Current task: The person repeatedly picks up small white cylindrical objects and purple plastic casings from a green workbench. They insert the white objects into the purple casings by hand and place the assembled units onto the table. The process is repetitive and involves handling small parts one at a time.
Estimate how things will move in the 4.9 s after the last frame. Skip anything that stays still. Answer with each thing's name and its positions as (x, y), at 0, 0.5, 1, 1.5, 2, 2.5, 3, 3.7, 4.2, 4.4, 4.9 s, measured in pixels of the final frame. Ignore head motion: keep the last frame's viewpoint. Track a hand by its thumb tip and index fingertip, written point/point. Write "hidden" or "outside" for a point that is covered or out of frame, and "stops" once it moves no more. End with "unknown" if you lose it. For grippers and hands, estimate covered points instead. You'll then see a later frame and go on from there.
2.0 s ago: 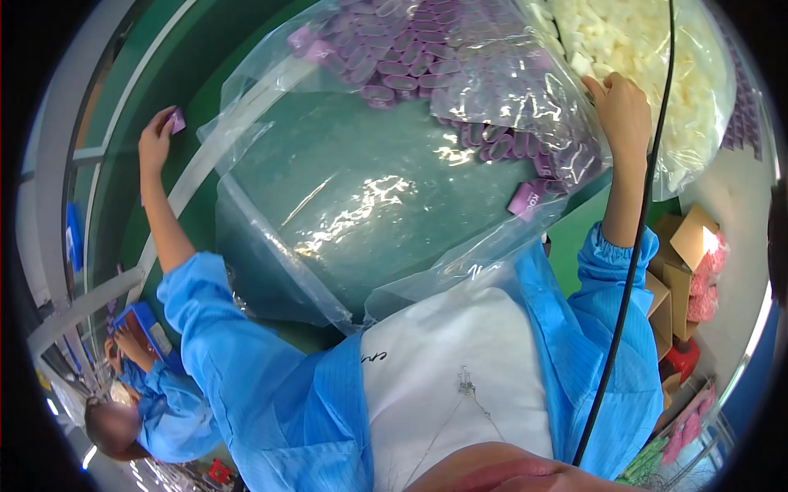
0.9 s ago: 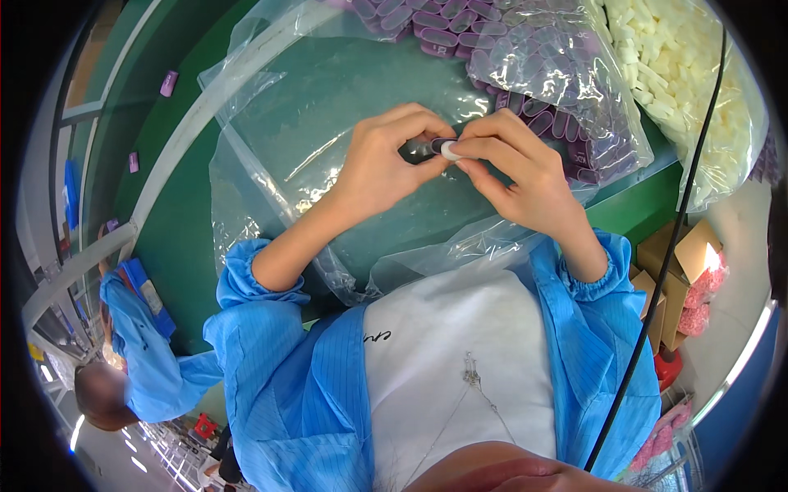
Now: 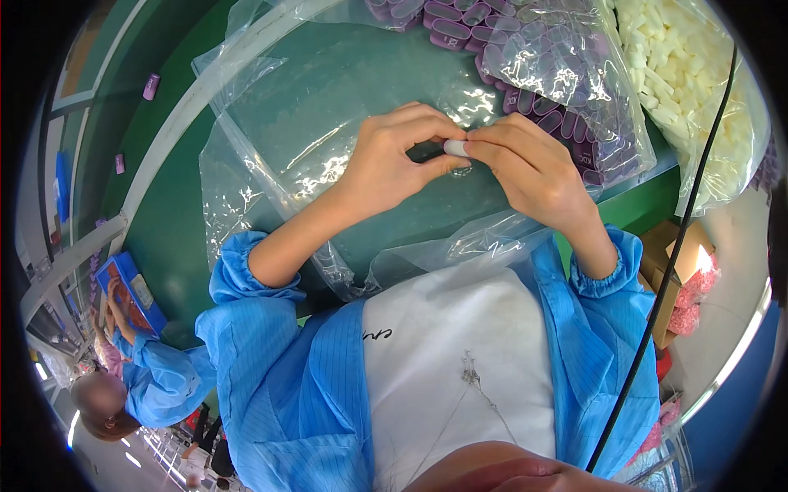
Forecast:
purple plastic casing: (452, 146) (456, 149) (465, 158) (354, 55) (172, 61) (137, 104) stops
purple plastic casing: hidden hidden hidden hidden (426, 36) (415, 33) (444, 128) (447, 133) stops
left hand: (461, 163)/(462, 138) (460, 164)/(465, 138) (460, 166)/(464, 142) (335, 56)/(332, 24) (164, 48)/(169, 34) (443, 54)/(437, 40) (452, 148)/(448, 122) (452, 152)/(449, 125) (450, 148)/(447, 127) stops
right hand: (486, 169)/(471, 140) (483, 165)/(474, 146) (482, 172)/(472, 155) (604, 134)/(611, 118) (629, 58)/(638, 60) (622, 63)/(637, 56) (622, 75)/(629, 69) (462, 143)/(456, 123) (454, 143)/(451, 130) (450, 139)/(450, 130) (462, 143)/(460, 130)

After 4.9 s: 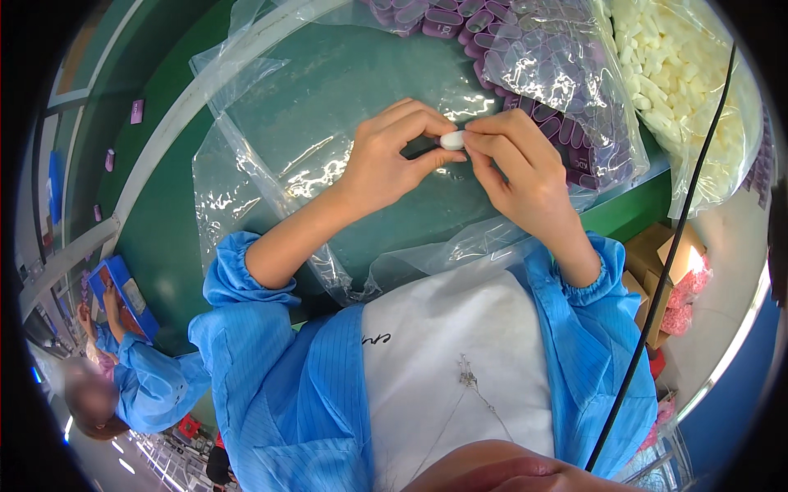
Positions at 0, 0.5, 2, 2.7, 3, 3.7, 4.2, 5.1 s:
purple plastic casing: (452, 141) (459, 149) (466, 159) (451, 130) (173, 63) (144, 113) stops
purple plastic casing: hidden hidden hidden hidden (394, 24) (385, 31) (454, 163) (455, 169)
small white insert: (452, 140) (461, 150) (460, 157) (430, 124) hidden hidden hidden hidden
small white insert: hidden hidden hidden hidden hidden (639, 81) (488, 157) (459, 169)
left hand: (456, 156)/(452, 135) (448, 157)/(454, 148) (437, 171)/(447, 154) (415, 132)/(421, 113) (163, 61)/(170, 45) (414, 33)/(387, 18) (449, 176)/(454, 150) (449, 179)/(456, 155)
right hand: (471, 151)/(471, 138) (479, 162)/(480, 150) (480, 178)/(480, 164) (484, 173)/(489, 143) (651, 88)/(654, 80) (634, 91)/(634, 82) (496, 168)/(497, 160) (486, 189)/(470, 166)

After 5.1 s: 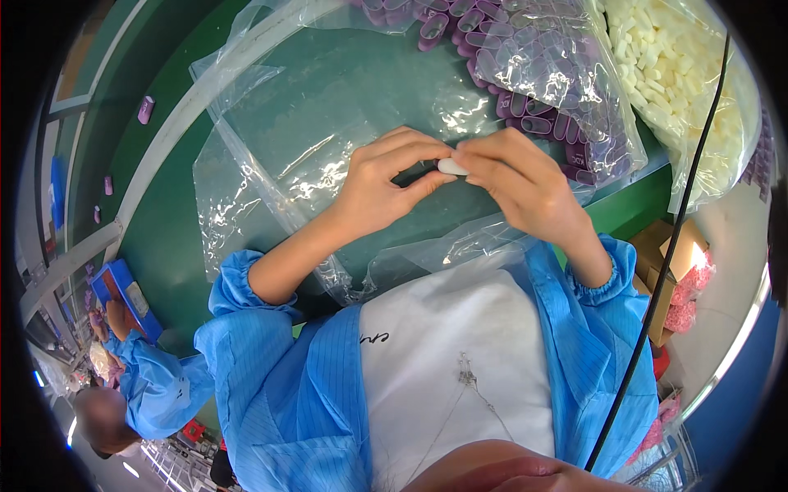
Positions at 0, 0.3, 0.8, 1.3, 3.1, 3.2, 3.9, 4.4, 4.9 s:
purple plastic casing: (448, 166) (447, 166) (451, 167) (414, 135) (157, 86) stops
small white insert: (452, 166) (450, 166) (452, 168) (418, 135) hidden hidden hidden hidden hidden
small white insert: hidden hidden hidden hidden (469, 165) (469, 165) (445, 156) stops
left hand: (443, 177)/(449, 153) (443, 178)/(451, 153) (444, 177)/(451, 154) (403, 145)/(410, 120) (416, 177)/(425, 136) (418, 181)/(428, 143) (442, 168)/(443, 141) stops
right hand: (480, 186)/(462, 162) (477, 180)/(463, 155) (480, 190)/(459, 165) (547, 155)/(553, 138) (478, 183)/(475, 159) (480, 183)/(477, 161) (465, 179)/(461, 157) (484, 177)/(474, 153) (476, 179)/(456, 151)

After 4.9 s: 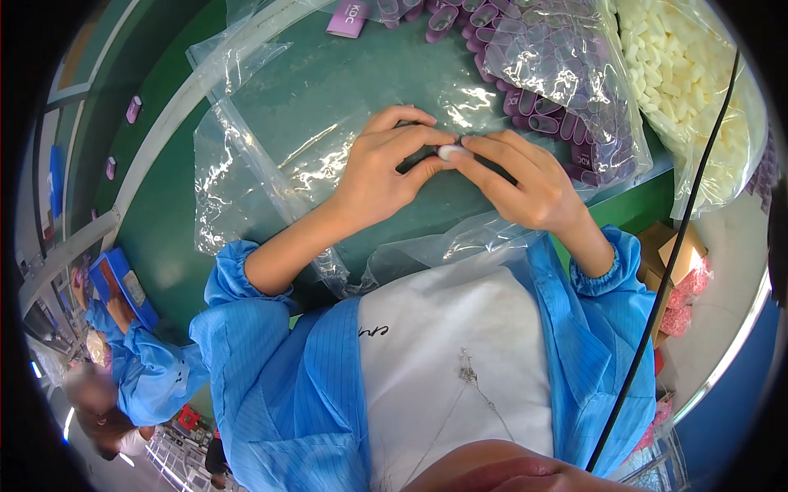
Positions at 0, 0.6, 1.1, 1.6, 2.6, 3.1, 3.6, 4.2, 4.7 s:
purple plastic casing: (449, 151) (453, 155) (158, 70) (103, 160) stops
purple plastic casing: (347, 17) (347, 17) (347, 17) (346, 17) (434, 148) (436, 148) (444, 152) (444, 154) (201, 35)
small white insert: hidden hidden hidden (647, 75) (438, 149) (439, 149) (445, 152) (444, 155) (205, 36)
left hand: (446, 165)/(450, 139) (444, 165)/(448, 140) (156, 67)/(158, 54) (360, 17)/(331, 12) (442, 159)/(445, 132) (442, 158)/(446, 132) (450, 164)/(453, 139) (447, 167)/(450, 142) (222, 46)/(210, 20)
right hand: (479, 176)/(460, 147) (481, 176)/(463, 149) (649, 65)/(652, 58) (648, 77)/(651, 66) (459, 168)/(452, 146) (465, 166)/(457, 144) (471, 173)/(463, 147) (469, 175)/(451, 149) (642, 134)/(649, 120)

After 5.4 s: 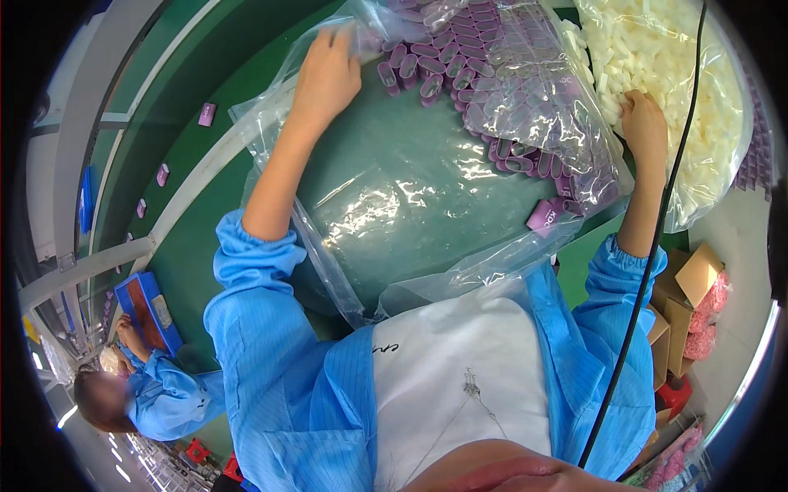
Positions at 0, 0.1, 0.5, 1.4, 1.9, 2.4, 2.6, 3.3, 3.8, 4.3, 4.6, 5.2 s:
purple plastic casing: (367, 37) (368, 38) (345, 103) (440, 186) (443, 190) (442, 189) (441, 189) (440, 192) (213, 115) (191, 162) stops
purple plastic casing: hidden hidden hidden hidden hidden hidden hidden hidden hidden (518, 161) (518, 164) (463, 172)
small white insert: hidden hidden (590, 138) (440, 187) (446, 190) (445, 190) (443, 189) (441, 191) hidden hidden hidden hidden
left hand: (362, 52)/(359, 33) (373, 46)/(370, 22) (360, 118)/(355, 86) (448, 200)/(449, 179) (448, 201)/(451, 179) (447, 201)/(450, 178) (447, 200)/(449, 179) (441, 201)/(448, 179) (207, 106)/(208, 90) (495, 190)/(496, 160) (505, 185)/(509, 173) (468, 181)/(476, 140)
right hand: (625, 105)/(627, 96) (626, 101)/(629, 93) (584, 149)/(590, 129) (456, 198)/(450, 185) (473, 203)/(461, 185) (474, 206)/(463, 185) (471, 206)/(461, 183) (464, 206)/(449, 187) (619, 99)/(621, 94) (602, 102)/(609, 100) (614, 103)/(619, 101) (490, 180)/(486, 166)

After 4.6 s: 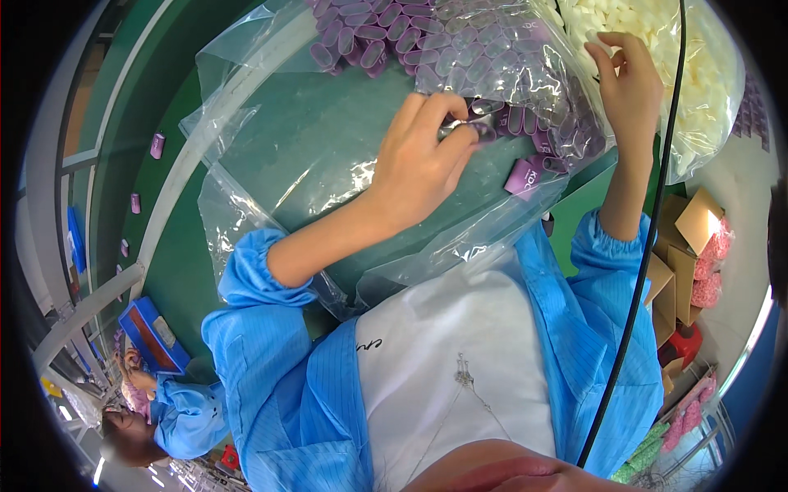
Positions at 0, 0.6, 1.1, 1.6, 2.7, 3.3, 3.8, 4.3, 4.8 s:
purple plastic casing: (478, 130) (413, 151) (448, 190) (448, 190) (452, 189) (451, 194) (327, 123) (185, 104) (176, 126)
small white insert: hidden (425, 148) (449, 196) (449, 191) (457, 190) (454, 194) (310, 126) hidden hidden
left hand: (468, 154)/(469, 142) (424, 157)/(423, 112) (445, 201)/(454, 169) (449, 197)/(455, 176) (453, 193)/(451, 174) (452, 199)/(455, 180) (313, 134)/(292, 115) (181, 104)/(191, 87) (384, 69)/(362, 49)
right hand: (584, 46)/(590, 43) (447, 155)/(437, 142) (472, 206)/(459, 189) (473, 209)/(461, 189) (479, 200)/(475, 185) (479, 208)/(462, 188) (483, 179)/(468, 157) (454, 171)/(435, 158) (444, 178)/(437, 165)

